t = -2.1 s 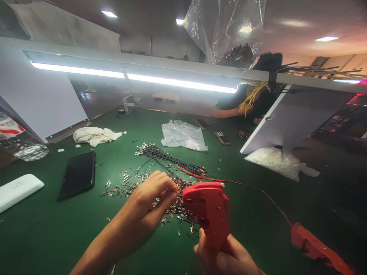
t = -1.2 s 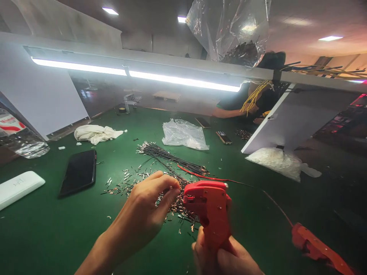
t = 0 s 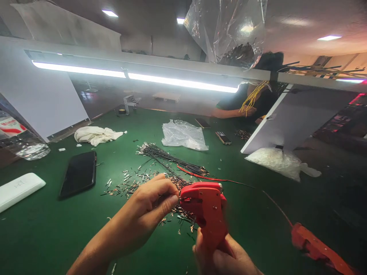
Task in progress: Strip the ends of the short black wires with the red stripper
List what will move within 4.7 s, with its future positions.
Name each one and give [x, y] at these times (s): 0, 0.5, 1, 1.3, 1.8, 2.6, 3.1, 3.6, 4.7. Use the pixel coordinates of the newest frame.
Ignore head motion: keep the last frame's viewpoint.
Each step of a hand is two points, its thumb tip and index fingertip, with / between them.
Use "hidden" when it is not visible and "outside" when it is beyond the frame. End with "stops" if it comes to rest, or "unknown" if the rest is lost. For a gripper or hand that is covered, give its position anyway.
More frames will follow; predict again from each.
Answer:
red wire stripper: [211, 215] [213, 211] [211, 212] [212, 215] [213, 210] [212, 213] [213, 216] [211, 209] [203, 211]
left hand: [177, 195]/[175, 211] [175, 196]/[177, 203] [174, 195]/[174, 207] [173, 194]/[174, 207] [173, 198]/[174, 208] [172, 193]/[173, 205] [171, 194]/[174, 207] [171, 193]/[175, 207] [190, 201]/[192, 211]
right hand: [208, 258]/[194, 252] [211, 241]/[207, 251] [215, 251]/[195, 248] [215, 254]/[201, 247] [216, 241]/[212, 252] [209, 252]/[197, 252] [212, 257]/[200, 258] [211, 236]/[212, 253] [208, 211]/[203, 203]

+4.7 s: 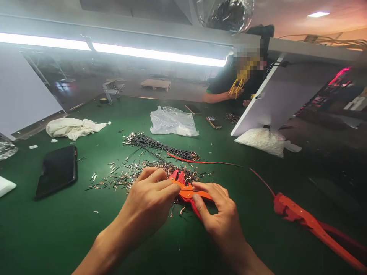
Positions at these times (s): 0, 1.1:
left hand: [177, 187]/[180, 196] [188, 204]/[184, 218]
right hand: [197, 193]/[192, 186] [199, 205]/[192, 208]

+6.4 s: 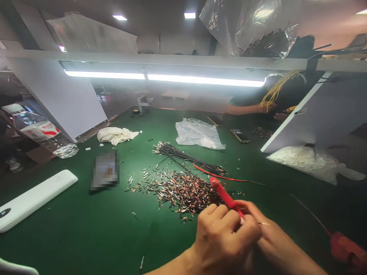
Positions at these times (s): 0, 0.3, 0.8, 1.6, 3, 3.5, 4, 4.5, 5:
red wire stripper: [231, 203] [244, 193] [233, 181] [236, 186] [256, 192] [252, 195] [247, 199] [250, 195] [240, 200]
short black wire: [262, 223] hidden hidden [224, 227] hidden [209, 184] hidden hidden hidden
left hand: [254, 229]/[253, 229] [216, 198]/[222, 204] [225, 206]/[220, 197] [210, 214]/[213, 211] [208, 189]/[209, 184] [208, 187]/[207, 182] [208, 186]/[211, 185] [213, 191]/[218, 192] [223, 202]/[229, 207]
right hand: [249, 230]/[237, 214] [248, 210]/[237, 199] [237, 210]/[232, 190] [246, 224]/[231, 196] [268, 238]/[245, 200] [270, 241]/[245, 213] [273, 248]/[242, 218] [272, 241]/[242, 212] [259, 245]/[234, 217]

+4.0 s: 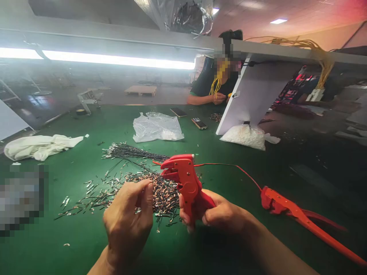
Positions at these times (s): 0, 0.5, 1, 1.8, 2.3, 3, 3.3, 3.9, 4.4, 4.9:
red wire stripper: [190, 188] [193, 182] [186, 190] [181, 194] [179, 196] [181, 189] [189, 180] [188, 182] [198, 176] [189, 196]
left hand: [150, 187]/[152, 185] [156, 190]/[159, 190] [167, 198]/[171, 203] [168, 198]/[172, 207] [167, 197]/[169, 216] [168, 197]/[168, 211] [166, 193]/[170, 199] [179, 211]/[186, 197] [152, 186]/[154, 191] [144, 177]/[145, 193]
right hand: [211, 228]/[184, 209] [211, 221]/[185, 203] [201, 230]/[180, 211] [186, 225]/[177, 219] [177, 217]/[177, 221] [175, 206]/[182, 217] [185, 193]/[180, 199] [179, 204]/[180, 199] [194, 207]/[188, 195] [191, 242]/[181, 229]

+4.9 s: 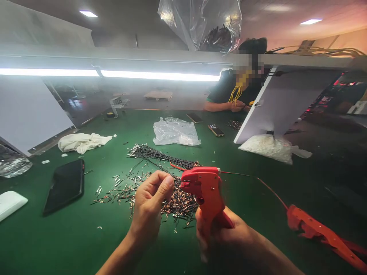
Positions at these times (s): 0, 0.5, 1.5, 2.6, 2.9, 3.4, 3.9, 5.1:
left hand: [170, 176]/[170, 191] [172, 177]/[167, 190] [175, 178]/[165, 192] [175, 185]/[175, 196] [177, 185]/[175, 198] [179, 186]/[173, 199] [180, 186]/[177, 189] [177, 185]/[170, 195]
right hand: [213, 243]/[202, 231] [216, 242]/[202, 227] [217, 237]/[211, 236] [215, 228]/[204, 230] [213, 228]/[203, 234] [214, 235]/[207, 234] [212, 224]/[211, 228] [208, 227]/[207, 224]

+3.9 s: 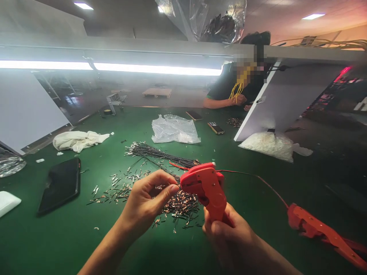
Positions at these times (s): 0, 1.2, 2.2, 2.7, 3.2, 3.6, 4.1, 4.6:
red wire stripper: [212, 196] [209, 199] [226, 176] [216, 192] [211, 197] [210, 201] [210, 198] [211, 197]
short black wire: [180, 186] [176, 188] [199, 200] [179, 178] [178, 179] [178, 182] [180, 183] [176, 185]
left hand: [179, 186]/[176, 189] [176, 185]/[169, 196] [191, 199]/[194, 208] [171, 181]/[174, 184] [171, 181]/[174, 186] [175, 184]/[176, 189] [177, 184]/[178, 189] [174, 185]/[172, 194]
right hand: [212, 226]/[211, 229] [208, 228]/[207, 225] [212, 200]/[209, 190] [213, 231]/[203, 221] [211, 238]/[201, 227] [210, 241]/[200, 227] [206, 231]/[210, 233] [216, 233]/[202, 232]

